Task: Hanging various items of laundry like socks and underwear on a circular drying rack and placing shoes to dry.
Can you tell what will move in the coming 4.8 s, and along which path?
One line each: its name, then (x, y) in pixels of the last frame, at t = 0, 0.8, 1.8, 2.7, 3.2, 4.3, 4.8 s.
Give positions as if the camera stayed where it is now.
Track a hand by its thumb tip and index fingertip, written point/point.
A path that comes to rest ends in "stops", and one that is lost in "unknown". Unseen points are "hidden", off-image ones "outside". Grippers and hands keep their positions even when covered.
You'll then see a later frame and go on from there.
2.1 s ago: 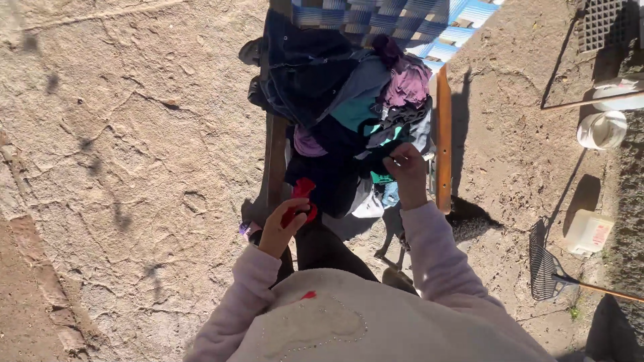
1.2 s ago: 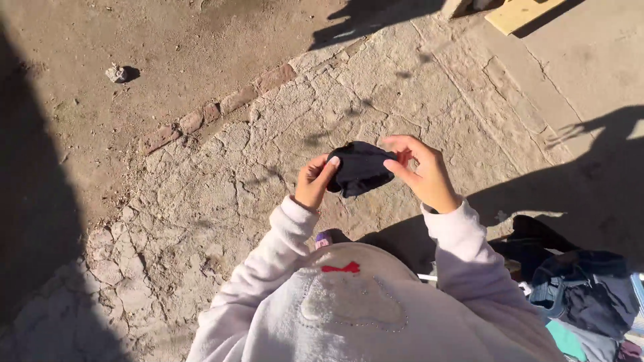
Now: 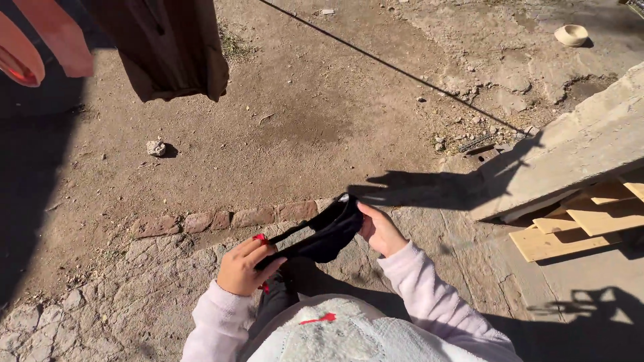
red underwear: (261, 239) (234, 98) (310, 60) outside (269, 0) outside outside
black underwear: (324, 231) (261, 112) (349, 31) outside outside outside outside
left hand: (282, 259)/(271, 252) (255, 128)/(258, 106) (321, 54)/(323, 53) outside outside outside outside
right hand: (363, 205)/(356, 202) (275, 115)/(276, 111) (354, 32)/(357, 32) outside outside outside outside

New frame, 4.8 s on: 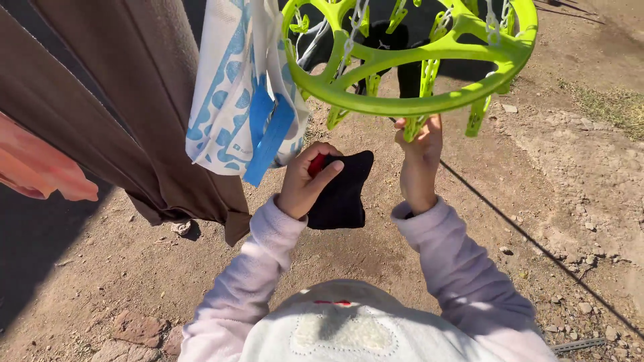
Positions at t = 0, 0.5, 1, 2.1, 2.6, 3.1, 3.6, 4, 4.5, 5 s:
red underwear: (316, 165) (308, 147) (315, 120) (351, 225) (378, 211) (408, 184) (384, 155) (374, 150) (376, 144) hidden
black underwear: (340, 192) (333, 179) (337, 171) (348, 147) (348, 147) (348, 147) (348, 147) (348, 147) (348, 147) hidden
green circular drying rack: (408, 50) (425, 67) (415, 63) (396, 72) (396, 72) (396, 72) (390, 51) (383, 55) (401, 44) hidden
left hand: (341, 165)/(338, 160) (334, 143)/(332, 137) (345, 122)/(345, 104) (350, 202)/(349, 181) (388, 200)/(393, 177) (419, 154)/(419, 144) (391, 125)/(387, 115) (379, 110)/(378, 102) (338, 217)/(331, 191) outside
right hand: (399, 133)/(416, 105) (356, 92)/(356, 72) (366, 89)/(386, 78) (356, 212)/(358, 205) (406, 190)/(406, 185) (431, 148)/(434, 126) (403, 69)/(405, 50) (412, 76)/(414, 49) (414, 152)/(451, 125) outside

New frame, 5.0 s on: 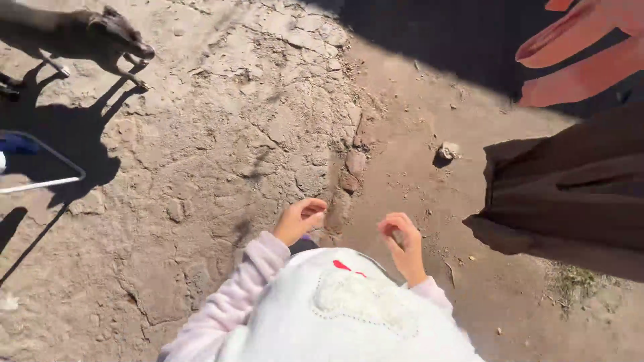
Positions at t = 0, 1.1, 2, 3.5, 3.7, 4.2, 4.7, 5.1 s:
dark navy underwear: hidden hidden hidden outside outside outside (14, 197) (124, 287)
left hand: (321, 216)/(324, 207) (82, 92)/(81, 91) outside outside outside outside (31, 194)/(44, 228) (104, 280)/(131, 277)
right hand: (384, 235)/(384, 227) (101, 44)/(97, 46) outside outside outside outside outside (104, 315)/(120, 321)

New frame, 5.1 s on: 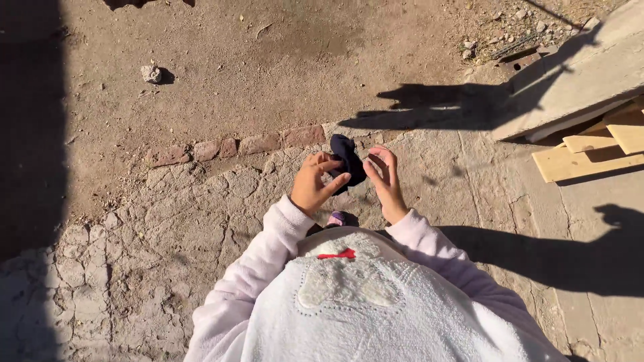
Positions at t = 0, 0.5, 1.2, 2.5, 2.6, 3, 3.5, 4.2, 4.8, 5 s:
dark navy underwear: (345, 163) (339, 88) outside outside outside outside outside outside outside outside
left hand: (347, 179)/(338, 168) (314, 78)/(313, 78) outside outside outside outside outside outside outside outside
right hand: (370, 162)/(370, 153) (387, 79)/(382, 83) outside outside outside outside outside outside outside outside

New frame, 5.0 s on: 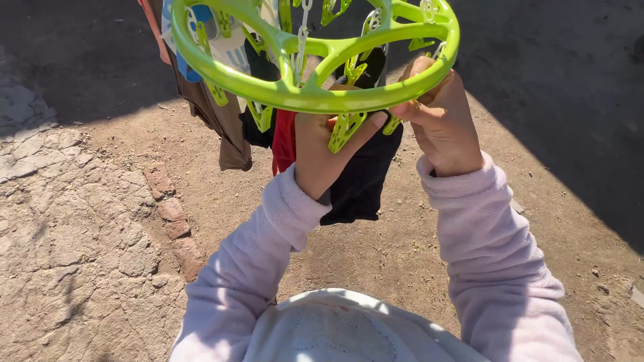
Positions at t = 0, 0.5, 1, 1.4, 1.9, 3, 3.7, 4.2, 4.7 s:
dark navy underwear: (362, 171) (372, 156) hidden hidden hidden hidden hidden hidden hidden
green circular drying rack: (316, 42) (339, 38) hidden hidden hidden hidden hidden hidden hidden
left hand: (383, 119)/(373, 98) (274, 210)/(272, 178) outside outside outside outside outside outside outside
right hand: (392, 104)/(410, 92) (363, 197)/(396, 193) (36, 357)/(21, 355) outside outside outside outside outside outside

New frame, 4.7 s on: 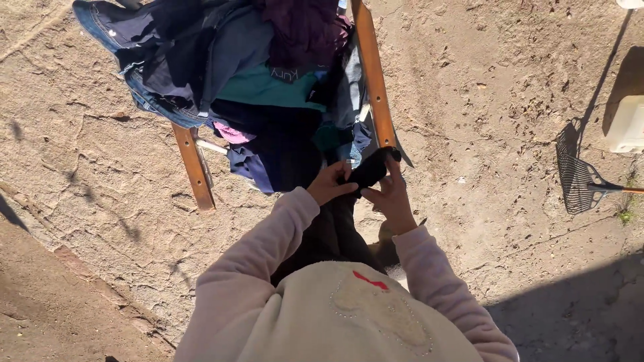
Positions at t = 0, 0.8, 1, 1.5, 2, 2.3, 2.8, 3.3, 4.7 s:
black sock: (372, 168) (387, 185) (389, 200) (346, 256) (186, 357) outside outside outside outside
dark sock with white print: (323, 90) (331, 93) (307, 126) (245, 331) outside outside outside outside outside
left hand: (356, 188)/(346, 179) (335, 117)/(328, 102) (322, 121)/(311, 113) (268, 289)/(261, 285) outside outside outside outside outside
right hand: (364, 192)/(386, 149) (403, 196)/(405, 167) (413, 189)/(402, 174) (345, 242)/(333, 222) (222, 320)/(208, 313) outside outside outside outside

